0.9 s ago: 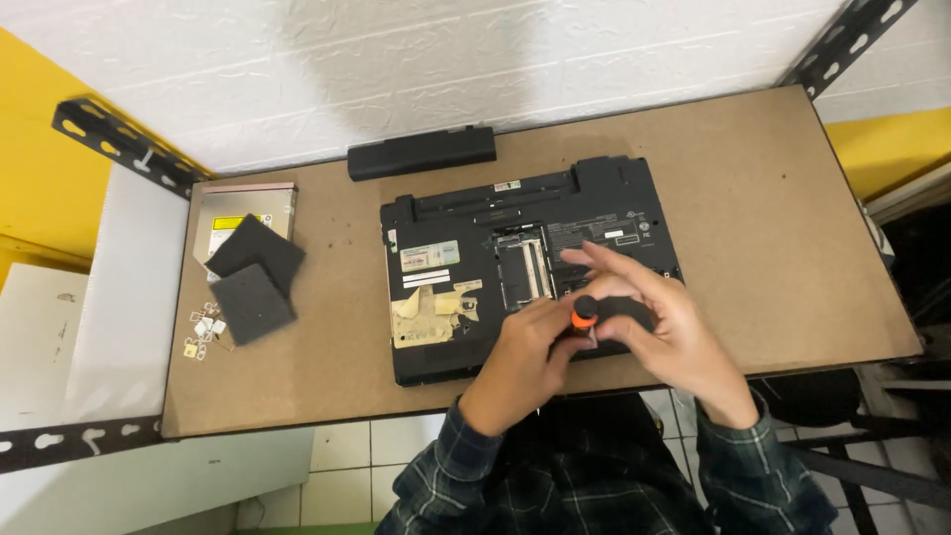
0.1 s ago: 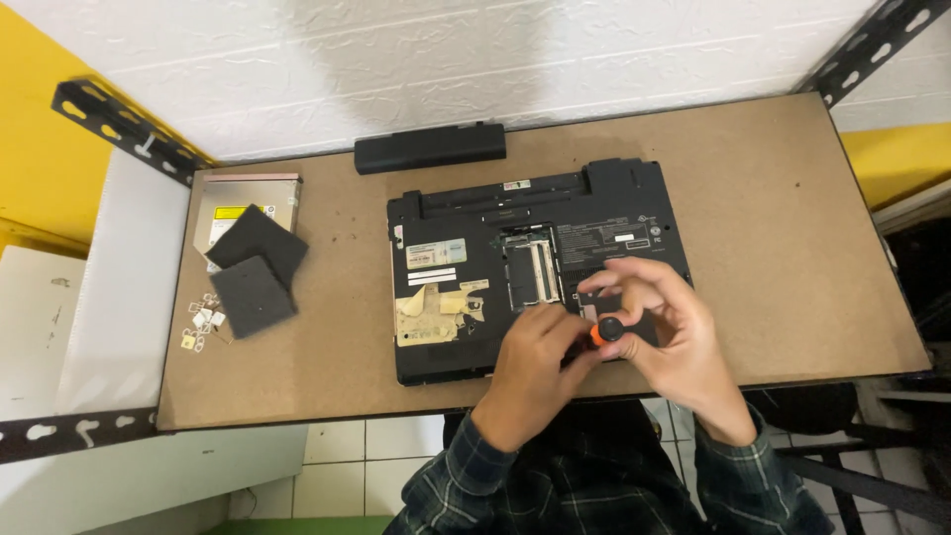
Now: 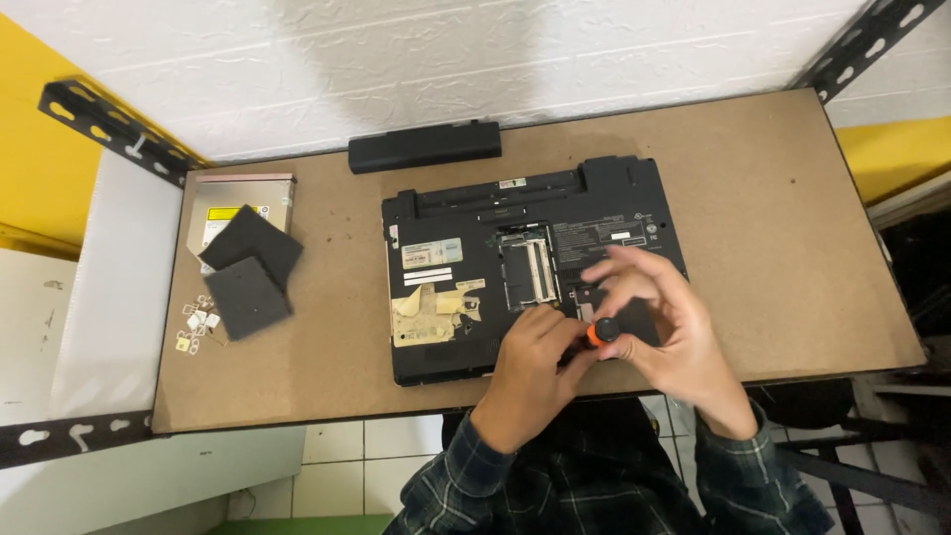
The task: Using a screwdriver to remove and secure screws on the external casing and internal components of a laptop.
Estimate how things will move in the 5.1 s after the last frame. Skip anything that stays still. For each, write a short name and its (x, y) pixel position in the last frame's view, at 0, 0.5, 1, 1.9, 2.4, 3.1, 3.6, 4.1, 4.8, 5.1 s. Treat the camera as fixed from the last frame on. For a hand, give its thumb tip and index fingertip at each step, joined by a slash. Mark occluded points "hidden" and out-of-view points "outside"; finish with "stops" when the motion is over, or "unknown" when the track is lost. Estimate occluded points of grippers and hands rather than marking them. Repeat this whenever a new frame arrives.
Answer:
left hand: (601, 350)/(591, 337) (597, 347)/(584, 337) (598, 344)/(589, 339) (595, 340)/(598, 330) (597, 342)/(585, 348) (593, 336)/(602, 333) (586, 339)/(599, 344) (613, 350)/(597, 319) (593, 341)/(601, 335) (600, 373)/(598, 312)
right hand: (591, 354)/(612, 245) (587, 343)/(602, 249) (601, 329)/(596, 264) (599, 334)/(605, 275) (598, 359)/(594, 257) (586, 344)/(606, 275) (574, 353)/(602, 282) (609, 344)/(613, 257) (605, 353)/(592, 301) (627, 341)/(613, 326)

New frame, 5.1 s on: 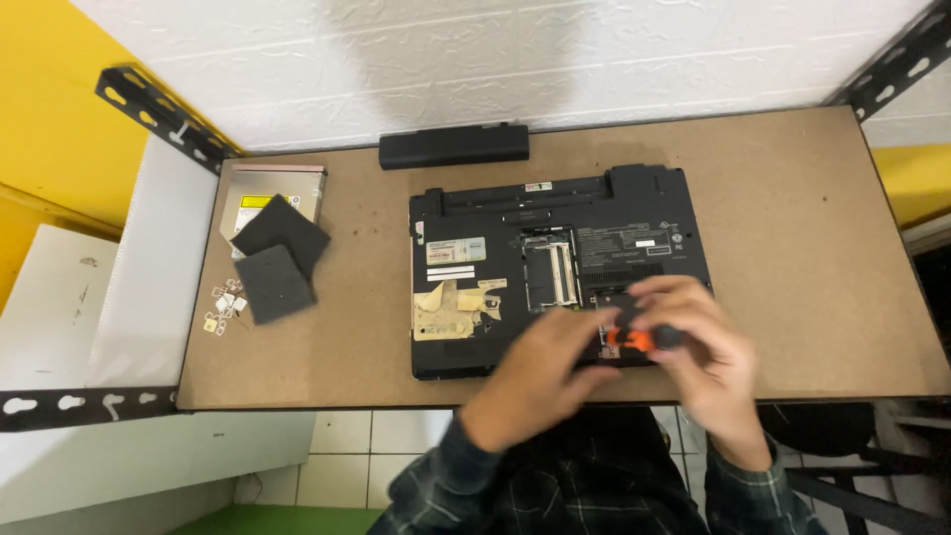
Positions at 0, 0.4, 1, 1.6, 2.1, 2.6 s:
orange and black screwdriver: (639, 339) (787, 289) (732, 281) (696, 320) (706, 325) (702, 331)
left hand: (620, 375)/(620, 314) (370, 226)/(364, 227) (434, 254)/(443, 250) (575, 363)/(543, 335) (578, 365)/(538, 336) (575, 354)/(540, 339)
right hand: (650, 344)/(635, 329) (871, 293)/(870, 275) (816, 271)/(817, 256) (775, 304)/(778, 284) (791, 314)/(790, 291) (785, 327)/(780, 306)

